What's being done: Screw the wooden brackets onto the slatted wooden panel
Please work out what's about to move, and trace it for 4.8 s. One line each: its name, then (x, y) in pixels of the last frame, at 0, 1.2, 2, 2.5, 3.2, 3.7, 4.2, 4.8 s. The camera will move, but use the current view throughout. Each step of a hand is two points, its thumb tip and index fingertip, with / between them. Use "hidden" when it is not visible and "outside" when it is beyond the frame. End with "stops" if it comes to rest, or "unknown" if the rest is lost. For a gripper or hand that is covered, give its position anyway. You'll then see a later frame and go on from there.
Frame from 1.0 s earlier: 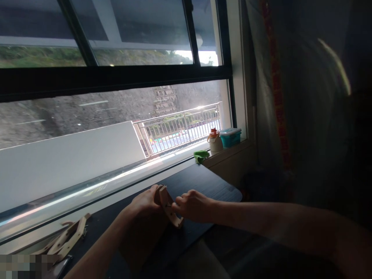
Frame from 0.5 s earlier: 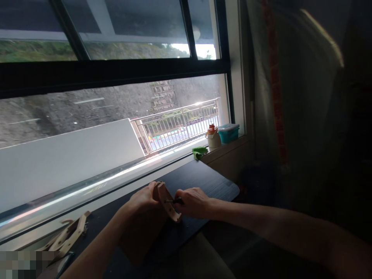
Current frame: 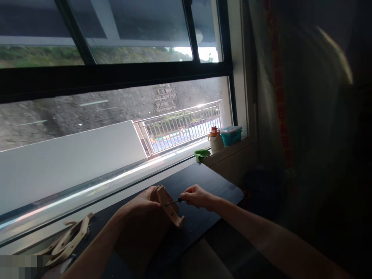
black-handled screwdriver: (178, 201) (163, 189) (163, 219) (157, 217) (151, 215) (152, 214) (162, 214) (152, 220)
right hand: (180, 196)/(182, 204) (168, 192)/(165, 188) (165, 221)/(158, 216) (160, 222)/(155, 220) (156, 220)/(153, 219) (155, 218)/(155, 218) (161, 216)/(160, 215) (155, 227)/(153, 226)

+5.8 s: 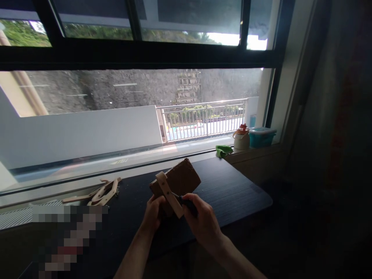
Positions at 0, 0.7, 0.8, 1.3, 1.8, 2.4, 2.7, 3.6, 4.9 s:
black-handled screwdriver: (185, 201) (183, 202) (183, 202) (182, 198) (189, 197) (185, 198) (183, 197) (179, 197) (184, 195)
left hand: (165, 190)/(166, 188) (166, 190)/(168, 189) (167, 191)/(168, 189) (167, 191)/(168, 190) (169, 193)/(169, 192) (171, 195)/(169, 193) (166, 190)/(168, 191) (167, 190)/(169, 191) (170, 199)/(169, 193)
right hand: (186, 206)/(182, 200) (181, 205)/(179, 200) (181, 205)/(179, 200) (185, 203)/(182, 204) (187, 200)/(185, 196) (187, 194)/(184, 199) (184, 204)/(184, 199) (182, 207)/(180, 206) (186, 200)/(181, 193)

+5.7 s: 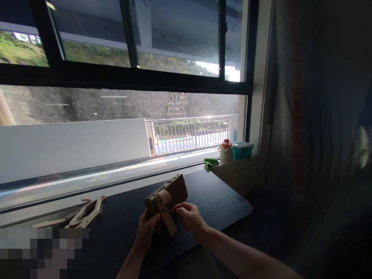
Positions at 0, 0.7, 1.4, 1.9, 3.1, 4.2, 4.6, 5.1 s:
black-handled screwdriver: (175, 210) (174, 214) (168, 211) (175, 211) (167, 213) (174, 217) stops
left hand: (160, 214)/(160, 208) (160, 214)/(159, 208) (159, 214)/(158, 209) (160, 214)/(157, 208) (157, 206)/(158, 209) (160, 214)/(158, 209) stops
right hand: (178, 210)/(172, 210) (173, 217)/(170, 217) (172, 221)/(169, 222) (177, 210)/(172, 210) (168, 221)/(169, 225) (173, 220)/(170, 217) (171, 222)/(170, 218) (170, 221)/(171, 220)

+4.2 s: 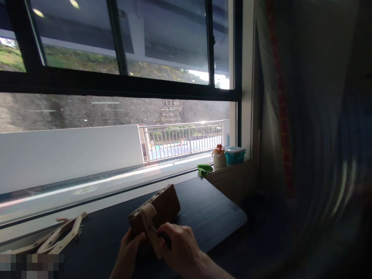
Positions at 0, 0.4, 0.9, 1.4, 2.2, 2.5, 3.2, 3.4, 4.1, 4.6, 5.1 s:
black-handled screwdriver: (162, 235) (159, 234) (159, 234) (168, 228) (166, 229) (158, 230) (156, 231) (158, 232) (159, 230) (156, 230) (166, 229)
right hand: (161, 239)/(158, 235) (158, 242)/(158, 237) (158, 241)/(159, 239) (165, 228)/(161, 227) (165, 230)/(162, 227) (160, 241)/(159, 243) (162, 239)/(161, 240) (162, 239)/(160, 238) (162, 234)/(160, 234) (162, 239)/(159, 239) (166, 235)/(164, 226)

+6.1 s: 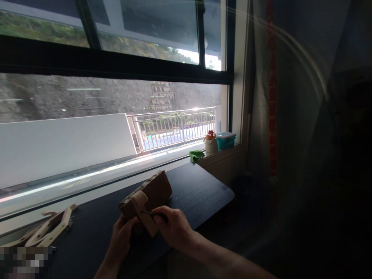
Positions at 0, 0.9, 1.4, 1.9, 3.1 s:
black-handled screwdriver: (158, 215) (159, 212) (149, 218) (158, 212) (157, 213)
right hand: (155, 217)/(151, 215) (155, 217)/(152, 212) (151, 224)/(147, 223) (156, 214)/(151, 213) (153, 216)/(150, 211)

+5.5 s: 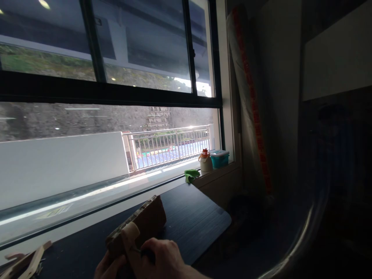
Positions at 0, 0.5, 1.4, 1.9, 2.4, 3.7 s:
right hand: (140, 260)/(139, 257) (141, 260)/(139, 256) (138, 260)/(142, 262) (144, 261)/(141, 248) (143, 258)/(140, 255) (142, 259)/(141, 257)

